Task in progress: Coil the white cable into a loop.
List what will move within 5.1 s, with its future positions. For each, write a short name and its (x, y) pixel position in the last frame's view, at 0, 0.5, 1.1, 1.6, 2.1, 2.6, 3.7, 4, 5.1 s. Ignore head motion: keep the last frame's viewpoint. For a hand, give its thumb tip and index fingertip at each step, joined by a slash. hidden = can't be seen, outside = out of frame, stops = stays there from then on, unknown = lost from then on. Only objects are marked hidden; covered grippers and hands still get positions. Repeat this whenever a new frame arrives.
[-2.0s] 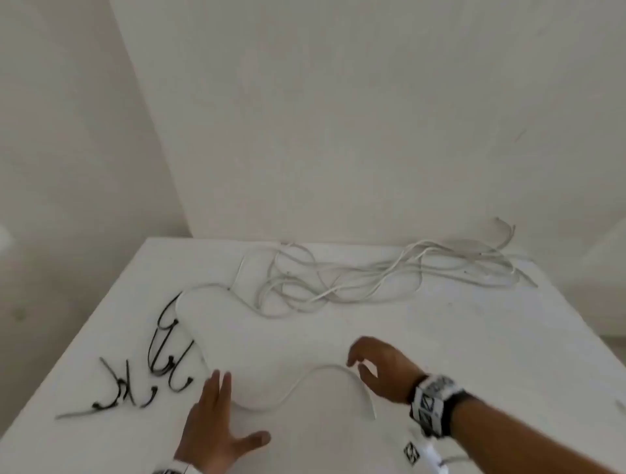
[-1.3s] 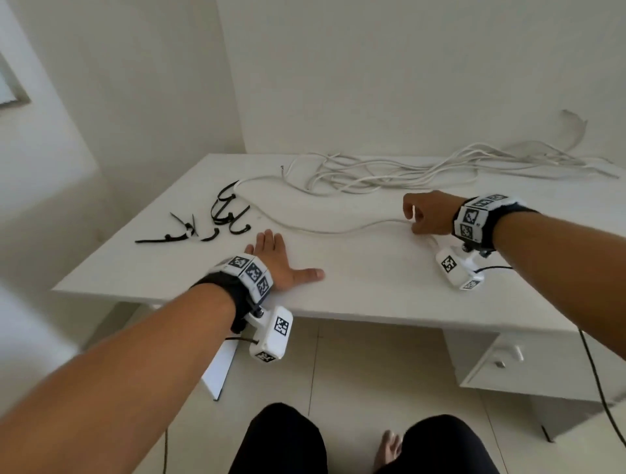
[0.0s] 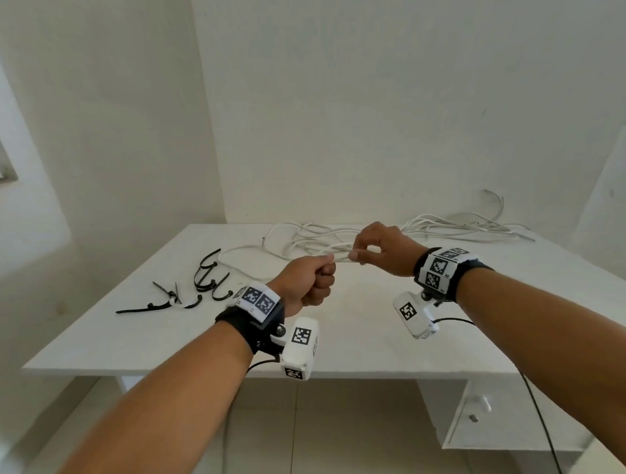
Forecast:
white cable: (293, 256) (334, 243) (345, 252) (357, 254) (373, 243) (355, 245) (352, 273) (356, 254) (342, 263)
left hand: (330, 256)/(321, 270) (315, 227)/(304, 249) (326, 201)/(336, 222) (344, 223)/(342, 242) (358, 241)/(346, 257) (335, 236)/(324, 259) (319, 229)/(316, 246) (350, 263)/(344, 276) (327, 206)/(335, 222)
right hand: (348, 255)/(358, 261) (351, 226)/(361, 231) (349, 259)/(350, 265) (364, 255)/(364, 260) (368, 245)/(379, 245) (377, 237)/(387, 244) (361, 274)/(361, 284) (369, 244)/(368, 251) (354, 277)/(363, 282)

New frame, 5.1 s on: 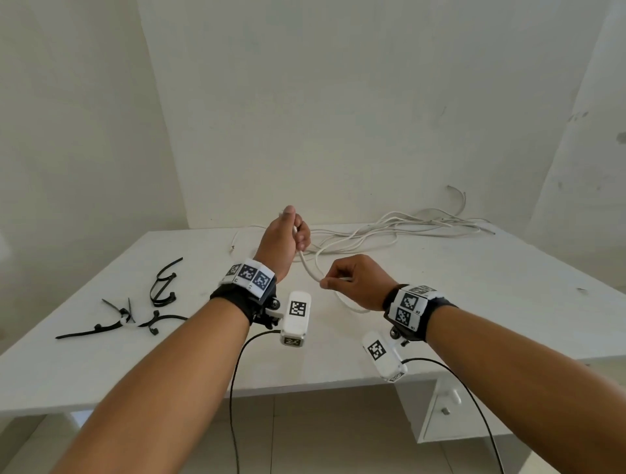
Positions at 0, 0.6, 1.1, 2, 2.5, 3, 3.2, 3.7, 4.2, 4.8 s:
white cable: (309, 268) (321, 280) (327, 262) (309, 262) (315, 283) (321, 248) (313, 252) (300, 245) (307, 278) (314, 257)
left hand: (289, 210)/(297, 226) (318, 243)/(321, 268) (319, 260)/(303, 285) (297, 221)/(307, 244) (316, 250)/(309, 279) (319, 247)/(298, 272) (295, 221)/(293, 259) (286, 209)/(299, 233) (312, 247)/(301, 275) (317, 233)/(315, 269)
right hand: (321, 282)/(330, 286) (314, 287)/(318, 289) (333, 257)/(341, 254) (314, 277)/(319, 285) (319, 285)/(319, 288) (327, 242)/(334, 243) (332, 234)/(331, 249) (306, 270)/(307, 286) (318, 276)/(323, 278) (326, 239)/(327, 239)

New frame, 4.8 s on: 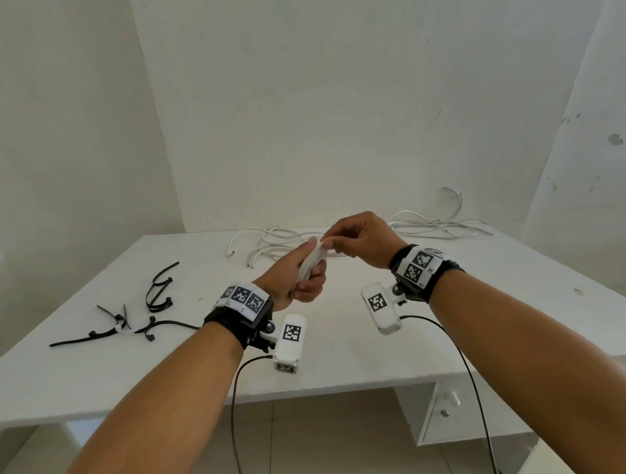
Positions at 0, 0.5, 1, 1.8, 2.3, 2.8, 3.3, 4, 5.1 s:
white cable: (312, 261) (298, 221) (297, 250) (319, 271) (300, 234) (290, 246) (316, 269) (317, 257) (320, 283)
left hand: (315, 237)/(314, 273) (279, 187)/(290, 219) (308, 232)/(302, 259) (320, 259)/(302, 270) (260, 197)/(291, 229) (309, 238)/(295, 268) (331, 265)/(311, 283) (320, 233)/(305, 254) (312, 247)/(322, 262)
right hand: (324, 242)/(325, 243) (332, 252)/(329, 267) (315, 282)/(313, 285) (332, 238)/(334, 249) (320, 263)/(307, 277) (313, 281)/(309, 282) (328, 261)/(336, 256) (331, 235)/(318, 224) (315, 262)/(310, 250)

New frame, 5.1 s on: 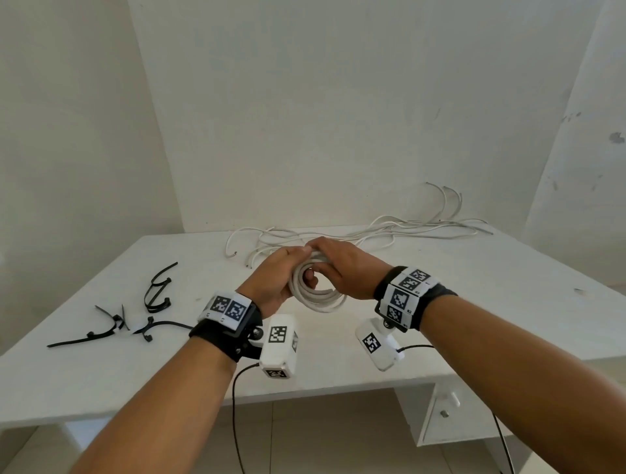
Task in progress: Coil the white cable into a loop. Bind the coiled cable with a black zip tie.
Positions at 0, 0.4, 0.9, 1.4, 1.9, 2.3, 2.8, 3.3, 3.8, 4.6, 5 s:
white cable: (318, 283) (291, 282) (273, 275) (222, 287) (103, 289) (95, 297) (140, 280) (270, 268) (318, 287) (317, 309) (305, 285)
white zip tie: (117, 327) hidden hidden hidden hidden hidden (175, 265) (303, 253) (321, 255) (320, 273) hidden
left hand: (310, 247)/(320, 262) (278, 230)/(288, 250) (254, 250)/(266, 257) (202, 245)/(212, 260) (75, 263)/(69, 275) (67, 274)/(60, 286) (118, 255)/(108, 268) (257, 241)/(248, 251) (317, 255)/(312, 263) (324, 271)/(320, 288) (291, 258)/(288, 271)
right hand: (313, 262)/(308, 250) (285, 253)/(289, 254) (268, 248)/(261, 246) (213, 264)/(212, 256) (152, 310)/(153, 309) (135, 327)/(135, 326) (204, 271)/(207, 279) (312, 257)/(308, 259) (329, 266)/(326, 271) (323, 270)/(328, 278) (300, 291)/(293, 262)

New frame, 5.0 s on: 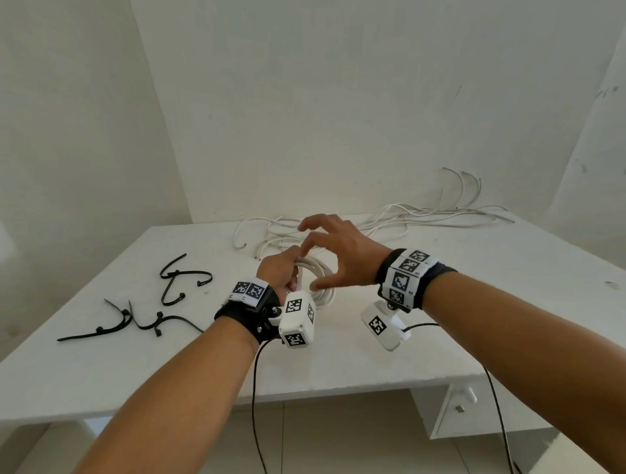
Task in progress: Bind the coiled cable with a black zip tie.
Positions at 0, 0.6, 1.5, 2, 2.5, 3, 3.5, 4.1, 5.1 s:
white cable: (316, 280) (309, 292) (321, 294) (315, 281) (313, 285) (311, 287) (317, 282) (326, 293) (323, 275)
white zip tie: hidden hidden (320, 264) (322, 250) (317, 252) (320, 254) (327, 254) (333, 256) (321, 242)
left hand: (301, 251)/(298, 265) (306, 260)/(305, 262) (321, 254)/(324, 261) (304, 245)/(308, 250) (313, 247)/(313, 258) (317, 254)/(317, 262) (324, 248)/(324, 254) (322, 257)/(324, 272) (321, 250)/(323, 250)
right hand: (311, 287)/(303, 256) (301, 289)/(304, 288) (322, 245)/(325, 249) (324, 233)/(325, 235) (319, 249)/(319, 248) (324, 254)/(325, 256) (321, 243)/(321, 251) (338, 241)/(339, 248) (315, 233)/(324, 250)

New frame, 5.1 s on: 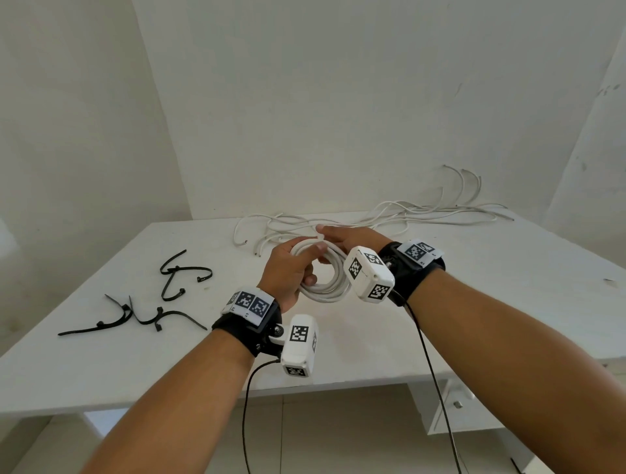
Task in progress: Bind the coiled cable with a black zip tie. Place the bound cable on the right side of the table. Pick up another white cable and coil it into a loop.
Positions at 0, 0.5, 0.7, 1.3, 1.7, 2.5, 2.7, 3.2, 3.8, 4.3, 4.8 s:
white cable: (323, 271) (330, 275) (331, 273) (368, 271) (450, 250) (492, 217) (493, 220) (498, 227) (506, 236) stops
white zip tie: (321, 237) (334, 242) (339, 241) (370, 243) (446, 225) (485, 212) (486, 212) (487, 220) stops
white cable: hidden hidden hidden (351, 225) (351, 225) (351, 225) (351, 225) (351, 225) (351, 225) (333, 228) (326, 223)
left hand: (321, 246)/(323, 246) (337, 248)/(335, 251) (342, 248)/(340, 251) (366, 252)/(363, 248) (411, 277)/(390, 245) (396, 305)/(380, 262) (396, 306)/(379, 262) (397, 303)/(380, 260) (298, 225)/(304, 227) (228, 233)/(236, 235) (236, 208)/(240, 203)
right hand: (314, 229)/(323, 246) (333, 226)/(333, 240) (338, 225)/(338, 232) (374, 239)/(368, 261) (448, 231)/(450, 241) (496, 229)/(500, 226) (501, 230)/(501, 227) (488, 243)/(496, 241) (382, 253)/(426, 244) stops

